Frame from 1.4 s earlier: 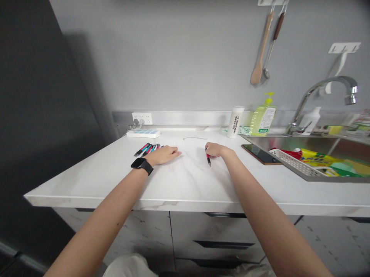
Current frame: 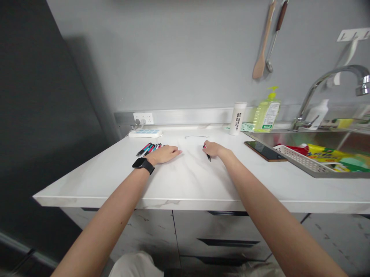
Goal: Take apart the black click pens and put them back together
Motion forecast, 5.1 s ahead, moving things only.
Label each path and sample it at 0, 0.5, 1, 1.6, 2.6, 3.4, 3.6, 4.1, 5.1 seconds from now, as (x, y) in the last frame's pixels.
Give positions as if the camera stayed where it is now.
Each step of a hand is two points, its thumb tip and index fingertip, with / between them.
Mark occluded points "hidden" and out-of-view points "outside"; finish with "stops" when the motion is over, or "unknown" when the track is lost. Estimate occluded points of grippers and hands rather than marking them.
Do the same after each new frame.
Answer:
turquoise and black click pen (barrel): hidden (162, 148) (176, 139) (188, 137) stops
left hand: (182, 151)/(175, 157) (161, 148)/(158, 151) (172, 144)/(170, 147) (183, 148)/(180, 149) (181, 150)/(177, 152) (182, 148)/(178, 151) (182, 149)/(177, 151) stops
right hand: (204, 150)/(205, 147) (205, 149)/(206, 147) (198, 140)/(196, 141) (184, 139)/(184, 142) (186, 136)/(183, 141) (187, 135)/(184, 140) (187, 135)/(185, 140) (186, 136)/(184, 141) (186, 139)/(183, 142)

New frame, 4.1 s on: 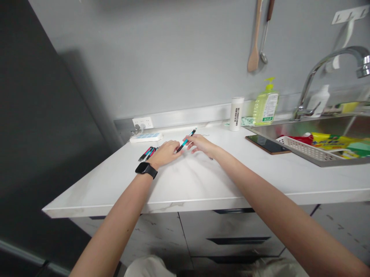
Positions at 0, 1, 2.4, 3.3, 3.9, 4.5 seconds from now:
left hand: (182, 152)/(177, 153) (181, 152)/(177, 153) (182, 145)/(180, 146) (176, 147)/(179, 150) stops
right hand: (186, 137)/(184, 141) (185, 139)/(183, 143) (188, 132)/(188, 137) (186, 140)/(187, 133) (188, 140)/(190, 137) (182, 141)/(187, 142)

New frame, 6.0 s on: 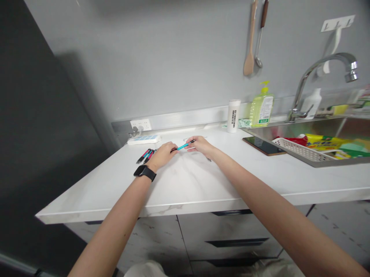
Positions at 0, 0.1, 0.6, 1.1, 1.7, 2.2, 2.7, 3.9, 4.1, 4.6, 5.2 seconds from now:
turquoise and black click pen (barrel): (186, 145) (185, 145) (186, 145) (185, 145) (189, 146) (192, 149) (192, 148) (194, 155) stops
right hand: (189, 146)/(188, 143) (189, 145)/(188, 143) (189, 146)/(187, 143) (189, 144)/(187, 142) (193, 145)/(191, 143) (196, 148)/(192, 146) (196, 146)/(192, 145) (184, 151)/(183, 152) (189, 149)/(185, 149) (188, 143)/(187, 144) (190, 144)/(190, 143)

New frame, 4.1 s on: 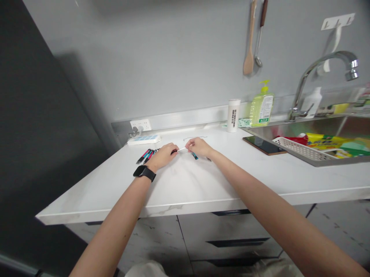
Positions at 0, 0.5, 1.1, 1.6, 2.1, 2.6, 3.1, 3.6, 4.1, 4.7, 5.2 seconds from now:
thin white ink refill: (182, 149) (183, 147) (183, 147) (186, 147) (188, 147) stops
right hand: (189, 149)/(185, 149) (188, 143)/(187, 144) (190, 144)/(189, 143) (192, 143)/(192, 143) (193, 145)/(193, 144) (193, 145)/(193, 144) (193, 145)/(194, 144) (193, 145)/(193, 144) (193, 145)/(193, 144) (194, 145)/(194, 144) (194, 142)/(194, 140)

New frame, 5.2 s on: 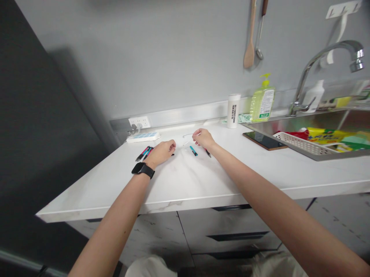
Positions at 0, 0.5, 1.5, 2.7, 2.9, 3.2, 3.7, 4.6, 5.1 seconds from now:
left hand: (173, 148)/(176, 149) (177, 153)/(176, 151) (178, 155)/(176, 154) (177, 157)/(179, 156) (175, 158)/(179, 157) (175, 157)/(179, 158) (178, 156)/(179, 157) (171, 154)/(175, 151) (170, 153)/(173, 152)
right hand: (193, 138)/(193, 136) (192, 146)/(191, 145) (191, 154)/(189, 151) (190, 154)/(188, 154) (193, 149)/(188, 149) (193, 150)/(185, 151) (192, 153)/(184, 153) stops

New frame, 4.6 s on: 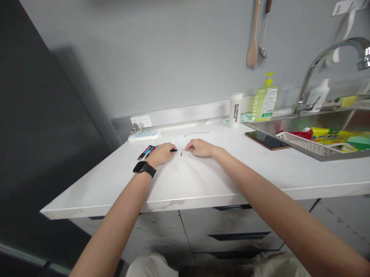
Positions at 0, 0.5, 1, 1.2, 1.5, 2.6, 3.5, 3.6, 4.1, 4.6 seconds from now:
small dark pen tip: (181, 154) (181, 154) (181, 154) (181, 154) (181, 154) (186, 155) (189, 146) (189, 144) (183, 146) (183, 149)
left hand: (173, 153)/(176, 151) (172, 152)/(175, 151) (172, 153)/(174, 152) (173, 152)/(175, 149) (174, 154)/(175, 151) (174, 145)/(176, 144) (175, 148)/(175, 145) (176, 150)/(175, 148) (181, 151)/(179, 151) (183, 153)/(179, 153)
right hand: (194, 151)/(185, 151) (192, 152)/(185, 154) (191, 150)/(185, 151) (191, 150)/(185, 151) (187, 154)/(177, 156) (190, 156)/(181, 158) (189, 150)/(183, 151) (190, 148)/(185, 148) (188, 149)/(183, 145) (188, 147)/(184, 144)

